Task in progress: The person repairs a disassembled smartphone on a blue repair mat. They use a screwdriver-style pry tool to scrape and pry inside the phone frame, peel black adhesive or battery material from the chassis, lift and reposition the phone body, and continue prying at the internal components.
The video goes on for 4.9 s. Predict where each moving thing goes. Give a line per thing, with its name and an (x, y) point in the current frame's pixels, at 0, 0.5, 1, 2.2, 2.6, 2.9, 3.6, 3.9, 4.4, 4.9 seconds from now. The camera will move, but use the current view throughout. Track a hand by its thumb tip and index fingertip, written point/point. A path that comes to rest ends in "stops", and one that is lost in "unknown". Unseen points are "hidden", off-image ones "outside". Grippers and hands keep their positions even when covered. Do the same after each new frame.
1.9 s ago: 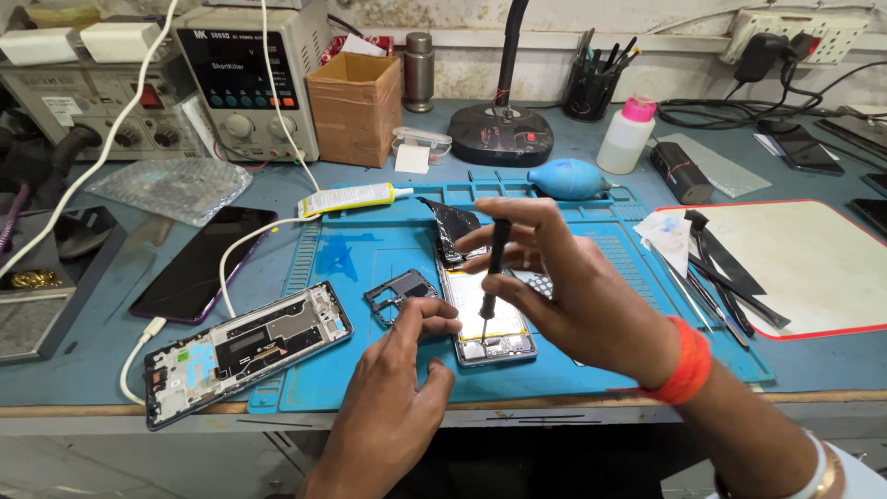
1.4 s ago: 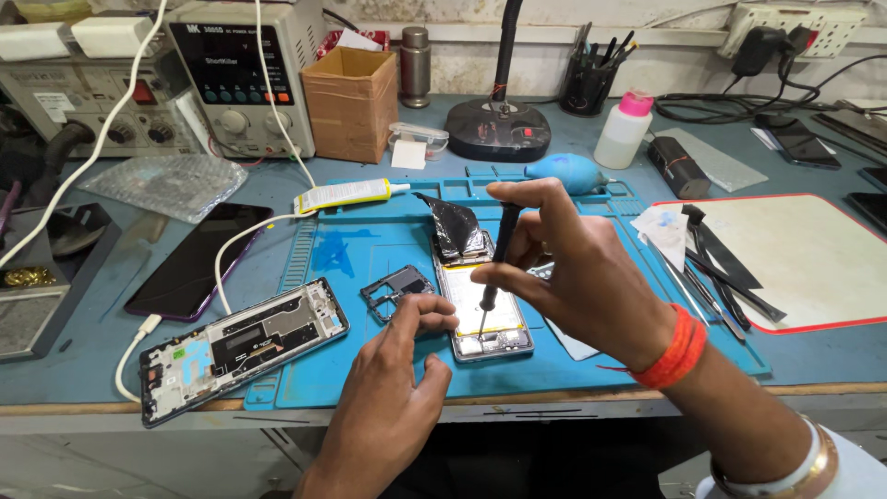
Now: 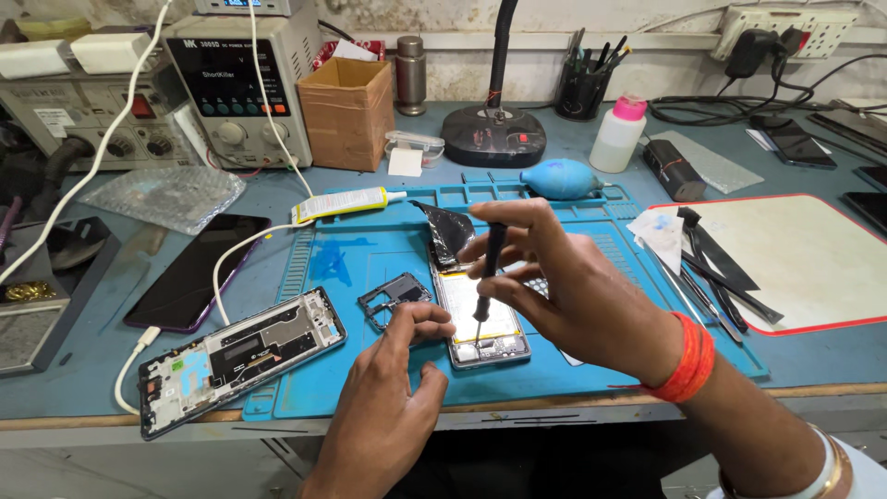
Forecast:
black precision screwdriver: (488, 280) (592, 205) (678, 207) (547, 252) (531, 263) (520, 264) (494, 281) (481, 290) (476, 293) (473, 294)
left hand: (431, 368)/(438, 317) (484, 337)/(488, 300) (564, 287)/(552, 281) (469, 335)/(459, 281) (461, 341)/(452, 291) (448, 341)/(445, 299) (449, 359)/(451, 316) (440, 369)/(446, 314) (438, 376)/(444, 316) (422, 367)/(427, 316)
right hand: (481, 287)/(476, 209) (583, 205)/(638, 129) (676, 196)/(741, 143) (548, 250)/(596, 173) (532, 266)/(576, 188) (518, 266)/(555, 191) (489, 294)/(490, 208) (477, 303)/(472, 221) (471, 307)/(460, 228) (466, 307)/(452, 226)

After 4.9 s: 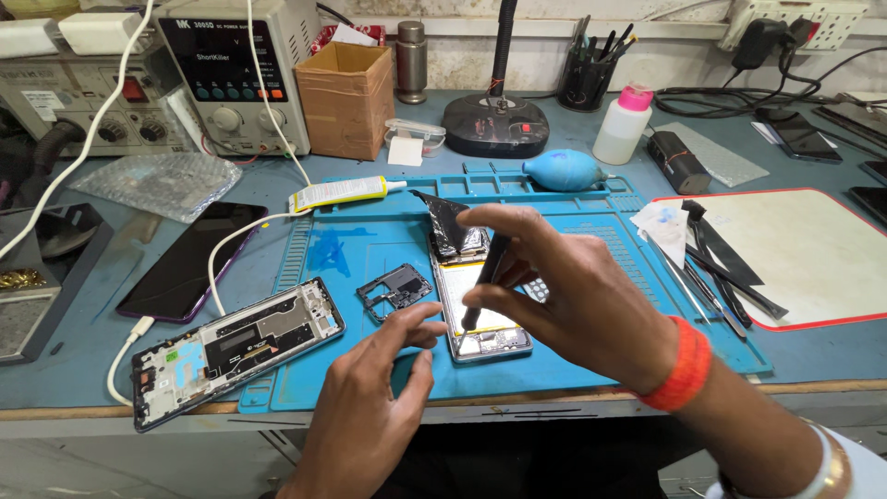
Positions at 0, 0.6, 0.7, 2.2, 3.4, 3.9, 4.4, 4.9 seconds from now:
black precision screwdriver: (484, 284) (474, 280) (477, 279) (465, 292) (710, 231) (665, 246) (600, 262) (607, 269)
opened smartphone with silver battery: (477, 298) (474, 302) (476, 301) (479, 306) (525, 307) stops
left hand: (429, 359)/(434, 307) (428, 358)/(430, 312) (426, 362)/(430, 315) (434, 359)/(434, 332) (546, 256)/(533, 261) (546, 308)/(543, 299) (521, 331)/(525, 272) (539, 351)/(544, 294)
right hand: (476, 297)/(462, 213) (458, 291)/(452, 215) (461, 284)/(464, 205) (452, 305)/(437, 225) (709, 219)/(777, 175) (670, 246)/(727, 180) (591, 270)/(632, 188) (601, 287)/(617, 197)

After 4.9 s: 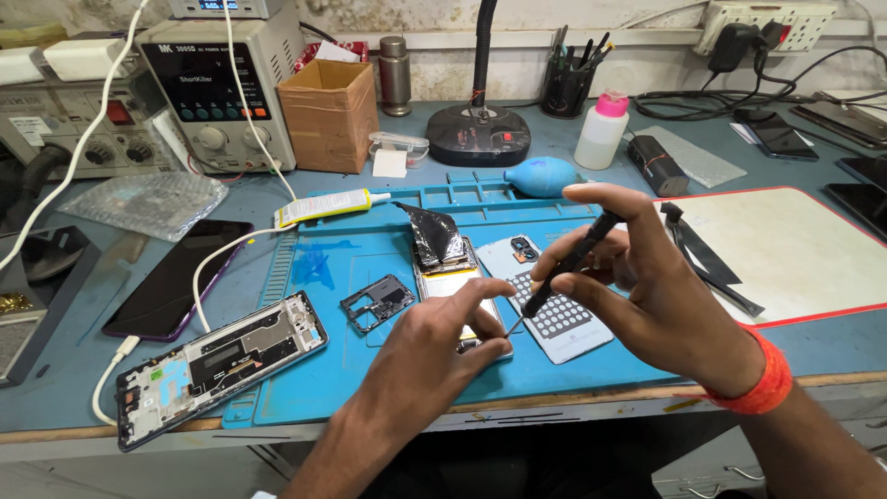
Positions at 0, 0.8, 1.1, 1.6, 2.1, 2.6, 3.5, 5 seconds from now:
black precision screwdriver: (564, 269) (528, 286) (523, 281) (506, 287) (523, 279) (509, 301) (503, 308) (558, 263)
opened smartphone with silver battery: (457, 294) (457, 294) (457, 294) (452, 309) (452, 309) (450, 312) (451, 313) (455, 347)
left hand: (506, 352)/(510, 296) (490, 363)/(507, 298) (466, 343)/(475, 290) (418, 341)/(420, 310) (415, 341)/(419, 314) (416, 348)/(423, 319) (417, 349)/(421, 323) (296, 385)/(282, 314)
right hand: (560, 286)/(570, 199) (540, 309)/(515, 225) (525, 300)/(509, 214) (507, 285)/(486, 216) (518, 279)/(517, 218) (513, 300)/(497, 240) (496, 306)/(484, 245) (587, 298)/(571, 277)

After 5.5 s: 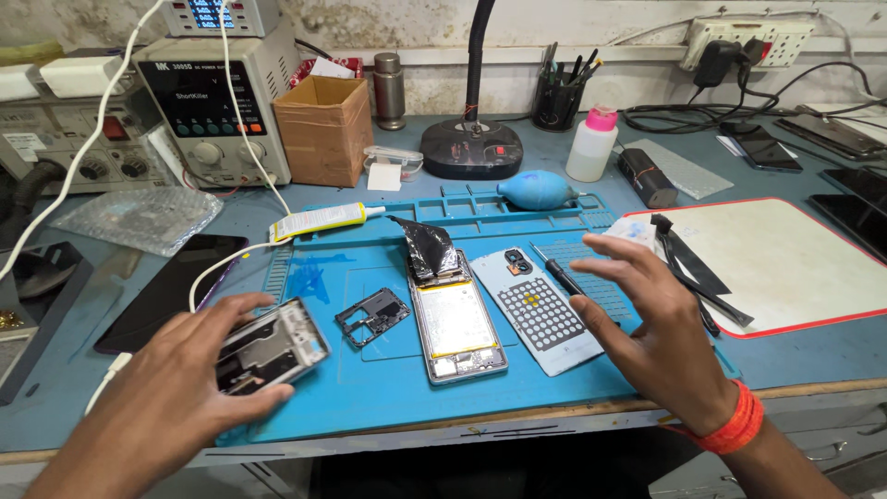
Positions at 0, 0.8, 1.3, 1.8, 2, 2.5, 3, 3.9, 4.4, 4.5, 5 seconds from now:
opened smartphone with silver battery: (456, 317) (456, 317) (456, 317) (456, 317) (456, 317) (456, 317) (456, 317) (412, 296) (409, 307) (412, 312) (406, 322)
spare phone display frame: (244, 360) (474, 310) (466, 307) (467, 308) (468, 311) (727, 195) (738, 254) stops
black motherboard cover plate: (371, 317) (371, 317) (371, 317) (371, 317) (371, 317) (371, 317) (371, 317) (355, 308) (315, 299) (307, 294) (358, 290)
crinkled black adhesive film: (428, 248) (428, 248) (428, 248) (428, 248) (428, 248) (428, 248) (428, 248) (428, 248) (374, 289) (368, 302) (341, 342)
left hand: (288, 397)/(263, 306) (407, 317)/(388, 250) (378, 298)/(392, 270) (381, 308)/(396, 269) (382, 305)/(398, 264) (382, 322)/(386, 272) (336, 320)/(334, 263) (355, 328)/(353, 257) (303, 308)/(296, 261) (290, 308)/(284, 262) (332, 300)/(334, 278)
right hand: (573, 304)/(575, 265) (567, 298)/(535, 272) (570, 287)/(537, 267) (566, 295)/(540, 263) (556, 295)/(530, 271) (797, 230)/(779, 218) (764, 309)/(783, 302) (394, 348)/(431, 273) (457, 362)/(452, 296) (472, 364)/(454, 293) (579, 232)/(576, 192)

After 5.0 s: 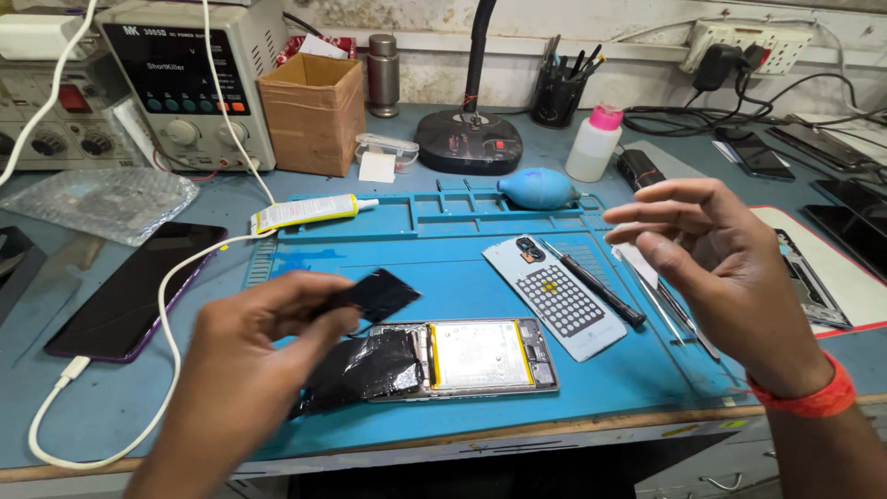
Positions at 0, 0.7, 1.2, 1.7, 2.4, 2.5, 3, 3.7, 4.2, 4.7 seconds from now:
opened smartphone with silver battery: (457, 358) (457, 358) (457, 358) (457, 358) (479, 374) (475, 368) (474, 375) (477, 371) (477, 369) (494, 366)
black motherboard cover plate: (370, 299) (502, 279) (522, 277) (597, 266) (511, 374) (493, 370) (498, 326) (505, 322) (517, 316) (513, 293)
crinkled black adhesive film: (363, 367) (364, 371) (397, 348) (472, 339) (484, 358) (483, 356) (484, 368) (489, 365) (492, 363) (514, 364)
left hand: (354, 319)/(354, 291) (375, 335)/(344, 267) (391, 347)/(386, 302) (473, 328)/(473, 231) (437, 347)/(438, 316) (439, 344)/(440, 317) (449, 351)/(443, 319) (449, 390)/(460, 301) (462, 371)/(467, 299) (476, 333)/(462, 291)
right hand: (640, 248)/(636, 201) (534, 290)/(528, 284) (554, 289)/(547, 288) (623, 277)/(612, 273) (524, 381)/(518, 369) (527, 363)/(529, 349) (532, 330)/(533, 315) (540, 324)/(540, 311) (550, 317)/(554, 303) (545, 305)/(541, 297)

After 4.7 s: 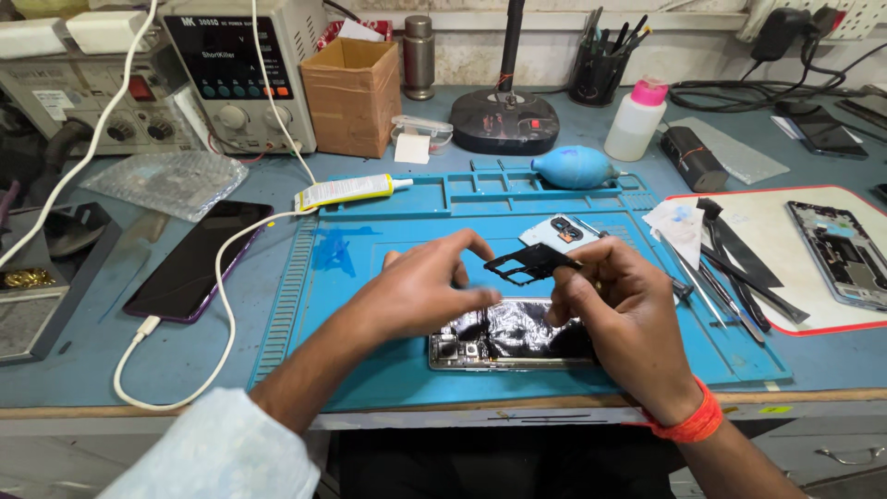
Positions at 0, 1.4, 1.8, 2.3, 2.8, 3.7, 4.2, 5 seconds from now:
opened smartphone with silver battery: (513, 335) (509, 331) (514, 332) (516, 332) (513, 334) (519, 333) (497, 317) (512, 255)
black motherboard cover plate: (532, 263) (459, 317) (483, 262) (476, 276) (474, 291) (495, 256) (492, 263) hidden
crinkled black adhesive film: (531, 330) (531, 330) (531, 330) (531, 330) (531, 330) (531, 330) (511, 314) hidden
left hand: (495, 302)/(483, 263) (434, 351)/(439, 281) (425, 326)/(430, 269) (438, 322)/(442, 263) (436, 322)/(454, 271) (444, 392)/(450, 270) (430, 349)/(426, 282) (477, 203)/(485, 181)
right hand: (564, 275)/(561, 267) (460, 302)/(449, 287) (496, 237)/(478, 229) (487, 251)/(470, 243) (488, 266)/(471, 255) (514, 251)/(516, 221) (495, 369)/(470, 294) (519, 266)/(494, 257)

